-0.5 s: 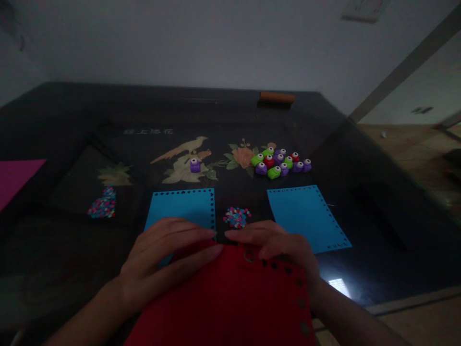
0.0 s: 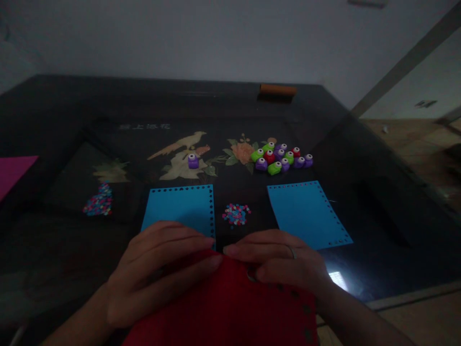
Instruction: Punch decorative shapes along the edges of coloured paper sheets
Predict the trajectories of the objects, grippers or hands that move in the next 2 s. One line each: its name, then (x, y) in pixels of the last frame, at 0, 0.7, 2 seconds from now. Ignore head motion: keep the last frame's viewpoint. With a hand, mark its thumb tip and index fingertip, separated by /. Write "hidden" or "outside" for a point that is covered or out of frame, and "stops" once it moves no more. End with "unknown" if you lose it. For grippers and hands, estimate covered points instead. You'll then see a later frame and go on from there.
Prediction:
left hand: (191, 268)/(217, 253) (191, 271)/(217, 253) (189, 283)/(220, 270)
right hand: (266, 294)/(253, 285) (266, 295)/(252, 299) (260, 292)/(253, 304)

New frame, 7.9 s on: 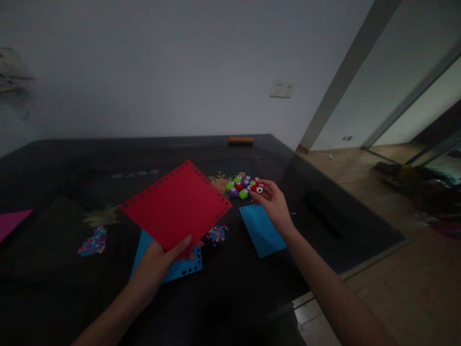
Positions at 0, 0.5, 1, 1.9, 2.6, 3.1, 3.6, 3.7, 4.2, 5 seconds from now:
red paper sheet: (178, 209) (181, 209) (179, 206) (198, 284) (203, 274) (197, 291) (193, 298) (192, 299) stops
left hand: (192, 234)/(191, 246) (193, 234)/(192, 243) (194, 235)/(195, 246) (188, 249)/(203, 245) (161, 228)/(167, 219) (200, 256)/(201, 264) (201, 260)/(201, 265) stops
right hand: (251, 192)/(255, 183) (260, 195)/(256, 192) (222, 228)/(221, 226) (223, 234)/(226, 244) (219, 244)/(221, 249) (207, 255)/(209, 260) (208, 256)/(207, 266) (208, 257)/(207, 265) (209, 260)/(207, 266) (209, 259)/(210, 264)

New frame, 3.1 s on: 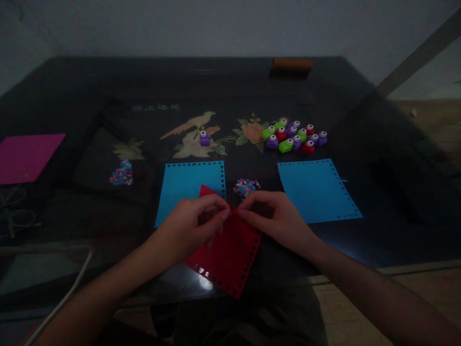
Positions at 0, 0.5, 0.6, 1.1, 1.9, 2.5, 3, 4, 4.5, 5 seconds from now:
red paper sheet: (223, 248) (219, 253) (218, 253) (216, 251) (214, 253) (211, 258) (212, 261) (227, 215) (237, 202) (249, 192)
left hand: (228, 212)/(228, 219) (229, 216)/(228, 221) (229, 216)/(228, 221) (228, 217)/(229, 221) (227, 217)/(231, 223) (228, 207)/(230, 209) (242, 185)/(244, 185) (210, 173)/(212, 167) (215, 195)/(217, 189) (215, 191)/(207, 199)
right hand: (238, 214)/(239, 218) (238, 214)/(236, 224) (238, 215)/(236, 223) (239, 217)/(236, 224) (239, 216)/(240, 222) (238, 221)/(236, 227) (241, 223)/(237, 230) (256, 192)/(255, 198) (266, 177)/(263, 182) (285, 165)/(285, 172)

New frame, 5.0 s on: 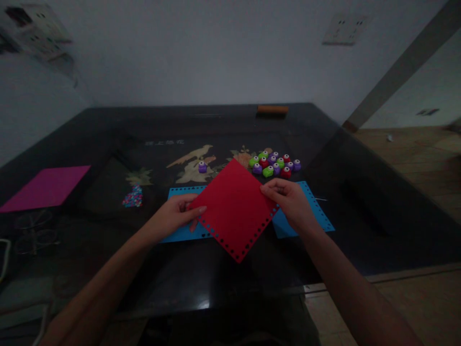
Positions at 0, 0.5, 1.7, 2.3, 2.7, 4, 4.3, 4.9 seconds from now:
red paper sheet: (234, 209) (261, 230) (305, 201) (300, 202) (300, 202) (299, 203) (299, 204) (294, 206)
left hand: (208, 208)/(202, 215) (227, 193)/(235, 192) (265, 220)/(274, 218) (269, 224)/(277, 211) (269, 225)/(276, 211) (280, 257)/(289, 241) stops
right hand: (259, 187)/(261, 192) (298, 196)/(281, 210) (329, 204)/(328, 196) (321, 205)/(321, 197) (320, 205)/(320, 197) (321, 206)/(320, 196) (326, 205)/(327, 194) (325, 206)/(320, 200)

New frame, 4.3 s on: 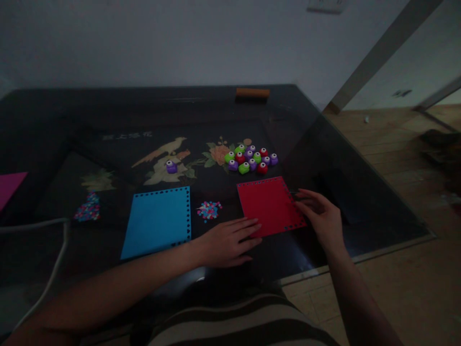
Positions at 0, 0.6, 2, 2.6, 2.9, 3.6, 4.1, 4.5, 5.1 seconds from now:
blue paper sheet: (158, 220) (158, 220) (158, 220) (158, 220) (158, 220) (163, 218) (154, 218) (157, 209) (157, 206)
left hand: (250, 260)/(260, 241) (250, 259)/(261, 241) (148, 197)/(157, 189) (143, 200)/(150, 186) (146, 207)/(147, 187) (149, 212)/(149, 189) (137, 200)/(136, 195) (145, 230)/(161, 208) (158, 240)/(163, 248)
right hand: (296, 203)/(299, 190) (296, 203)/(292, 197) (298, 202)/(295, 195) (304, 192)/(303, 183) (226, 191)/(220, 184) (179, 203)/(181, 188) (176, 193)/(174, 188) (169, 175)/(173, 173) (165, 171)/(171, 171)

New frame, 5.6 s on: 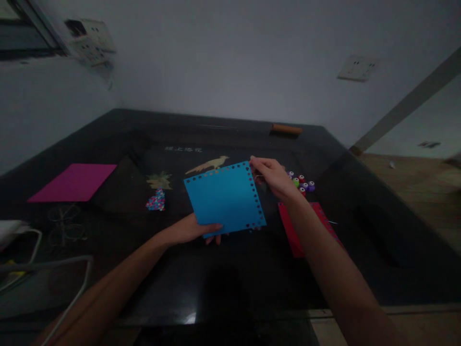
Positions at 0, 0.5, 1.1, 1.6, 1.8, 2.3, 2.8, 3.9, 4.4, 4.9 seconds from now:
blue paper sheet: (225, 198) (196, 175) (199, 177) (229, 188) (226, 190) (226, 194) (230, 196) (233, 200) stops
purple craft punch: hidden hidden (235, 188) (267, 217) stops
left hand: (224, 227)/(219, 240) (212, 199)/(215, 200) (213, 198)/(215, 201) (245, 212)/(244, 223) (242, 216)/(241, 230) (243, 218)/(243, 232) (244, 221)/(244, 232) (246, 224)/(243, 238) stops
right hand: (248, 159)/(244, 172) (221, 180)/(220, 174) (232, 193)/(236, 191) (260, 225)/(262, 211) (263, 224)/(260, 210) (262, 218)/(259, 211) (259, 221)/(258, 213) (259, 219)/(259, 215) (259, 219)/(259, 212) (259, 219)/(259, 211)

